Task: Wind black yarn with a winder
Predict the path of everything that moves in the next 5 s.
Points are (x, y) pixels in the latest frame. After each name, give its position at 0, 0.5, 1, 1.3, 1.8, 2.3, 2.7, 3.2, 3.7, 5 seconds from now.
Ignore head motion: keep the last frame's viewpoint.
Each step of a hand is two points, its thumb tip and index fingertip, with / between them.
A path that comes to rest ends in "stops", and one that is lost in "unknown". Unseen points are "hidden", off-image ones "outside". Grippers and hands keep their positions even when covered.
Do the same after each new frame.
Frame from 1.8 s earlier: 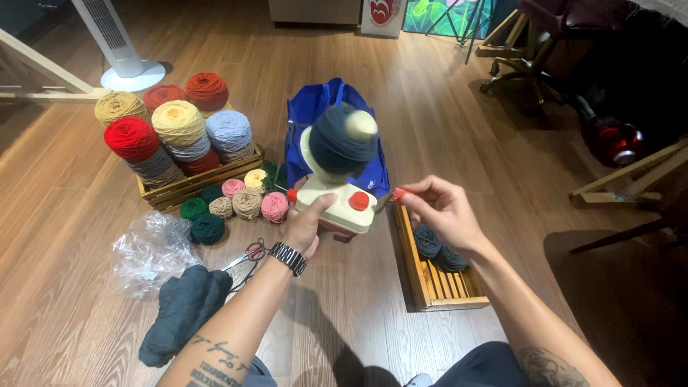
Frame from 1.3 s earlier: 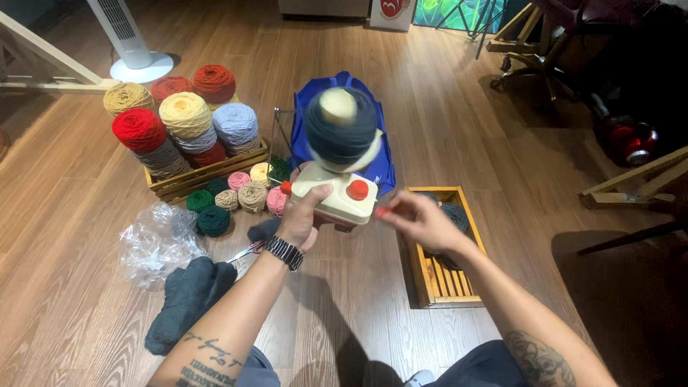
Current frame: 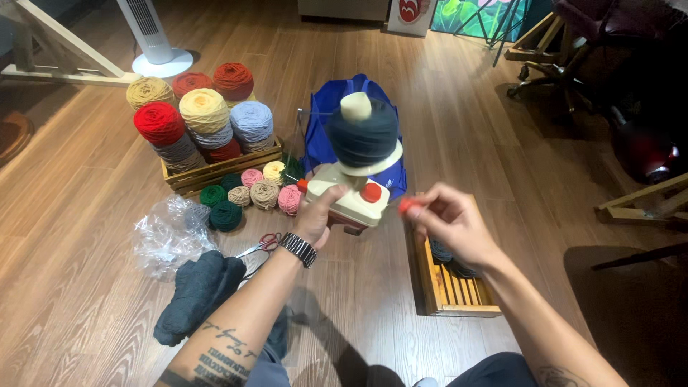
right hand: (405, 212)/(408, 203) (413, 193)/(416, 183) (380, 245)/(383, 235) (392, 214)/(397, 204) (411, 200)/(413, 190) (398, 214)/(401, 205) (417, 199)/(419, 188) (395, 216)/(401, 207) (393, 232)/(395, 227) (399, 216)/(402, 210)

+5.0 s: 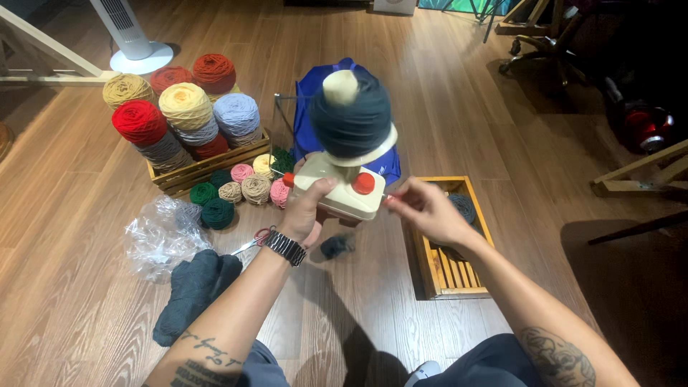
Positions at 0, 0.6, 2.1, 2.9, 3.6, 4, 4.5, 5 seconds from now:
right hand: (388, 205)/(391, 199) (380, 242)/(381, 234) (405, 191)/(406, 188) (394, 198)/(396, 191) (412, 170)/(412, 163) (374, 228)/(376, 223) (409, 179)/(410, 170) (383, 210)/(383, 203)

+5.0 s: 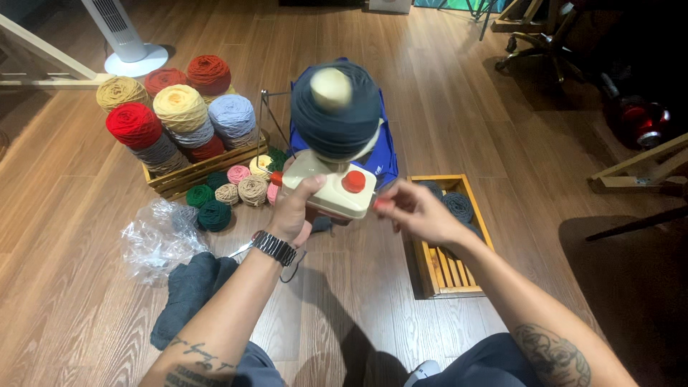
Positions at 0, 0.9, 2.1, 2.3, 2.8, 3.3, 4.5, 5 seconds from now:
right hand: (376, 210)/(376, 203) (381, 216)/(381, 209) (377, 220)/(380, 213) (388, 194)/(394, 183) (392, 198)/(388, 192) (369, 232)/(368, 229) (371, 224)/(370, 221) (400, 180)/(400, 176)

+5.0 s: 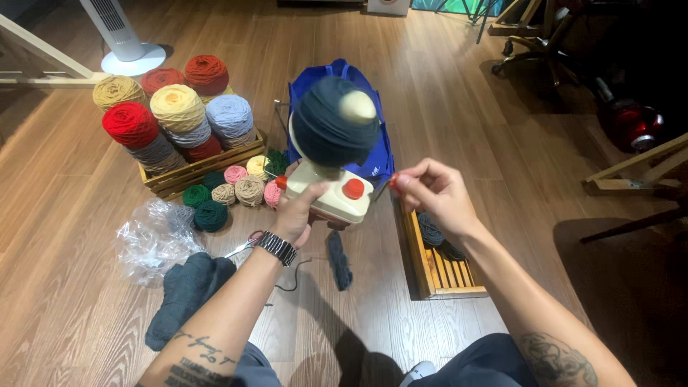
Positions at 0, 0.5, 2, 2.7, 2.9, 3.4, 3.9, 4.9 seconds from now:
cream yarn winder with dark yarn cake: (332, 163) (342, 172) (344, 172) (337, 165) (342, 170) stops
left hand: (326, 189)/(307, 170) (336, 189)/(317, 165) (347, 197)/(328, 172) (333, 190)/(311, 165) (330, 188)/(313, 165) (333, 188)/(312, 163) (332, 198)/(314, 177) (333, 197)/(321, 179)
right hand: (396, 179)/(396, 175) (366, 244)/(366, 239) (387, 202)/(391, 194) (372, 246)/(371, 245) (366, 246)/(367, 246) (379, 205)/(379, 203) (404, 173)/(402, 172) (378, 212)/(381, 209)

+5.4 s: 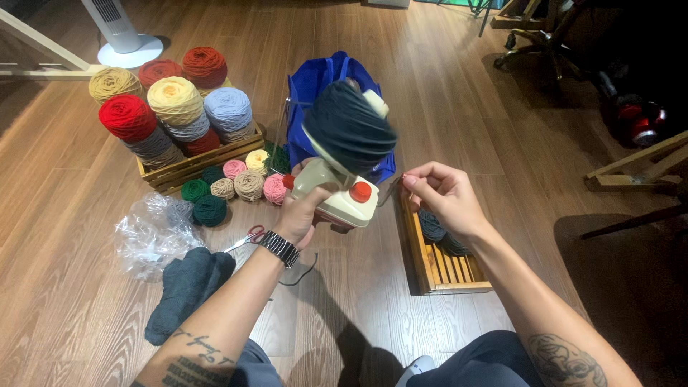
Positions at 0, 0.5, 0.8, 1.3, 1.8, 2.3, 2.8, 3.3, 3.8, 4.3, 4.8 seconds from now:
left hand: (332, 194)/(320, 175) (326, 183)/(311, 165) (331, 183)/(317, 164) (333, 190)/(318, 173) (326, 188)/(311, 167) (329, 183)/(310, 161) (336, 184)/(319, 163) (328, 183)/(307, 163) (330, 191)/(311, 169) (329, 182)/(312, 160) (331, 187)/(317, 170)
right hand: (404, 178)/(402, 177) (368, 243)/(368, 240) (371, 222)/(372, 222) (404, 171)/(402, 169) (376, 227)/(373, 228) (369, 225)/(370, 226) (396, 179)/(395, 177) (386, 206)/(383, 208) (365, 222)/(366, 223) (383, 190)/(382, 188) (409, 164)/(404, 165)

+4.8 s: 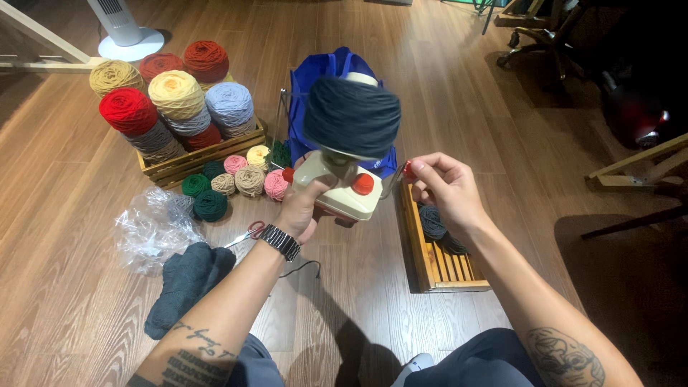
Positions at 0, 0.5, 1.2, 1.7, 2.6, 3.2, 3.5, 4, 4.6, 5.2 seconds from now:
cream yarn winder with dark yarn cake: (343, 157) (344, 159) (332, 146) (336, 152) (341, 152) (310, 142) (297, 137) (304, 138) (325, 140) (334, 150)
small loose bundle of dark yarn: (310, 260) (310, 260) (310, 260) hidden hidden (364, 207) (378, 197) (402, 196) (377, 245) (377, 245)
left hand: (334, 184)/(320, 166) (332, 182)/(322, 171) (326, 177)/(314, 161) (326, 180)/(312, 162) (326, 177)/(331, 171) (290, 154)/(315, 153) (273, 146)/(300, 146) (289, 158)/(309, 142) (299, 165)/(319, 151) (319, 171)/(322, 163)
right hand: (414, 162)/(409, 163) (400, 186)/(395, 182) (368, 231)/(370, 227) (377, 205)/(377, 212) (382, 208)/(378, 202) (377, 199)/(358, 209) (398, 205)/(388, 227) (416, 184)/(399, 178) (418, 162)/(387, 181) (398, 186)/(398, 171)

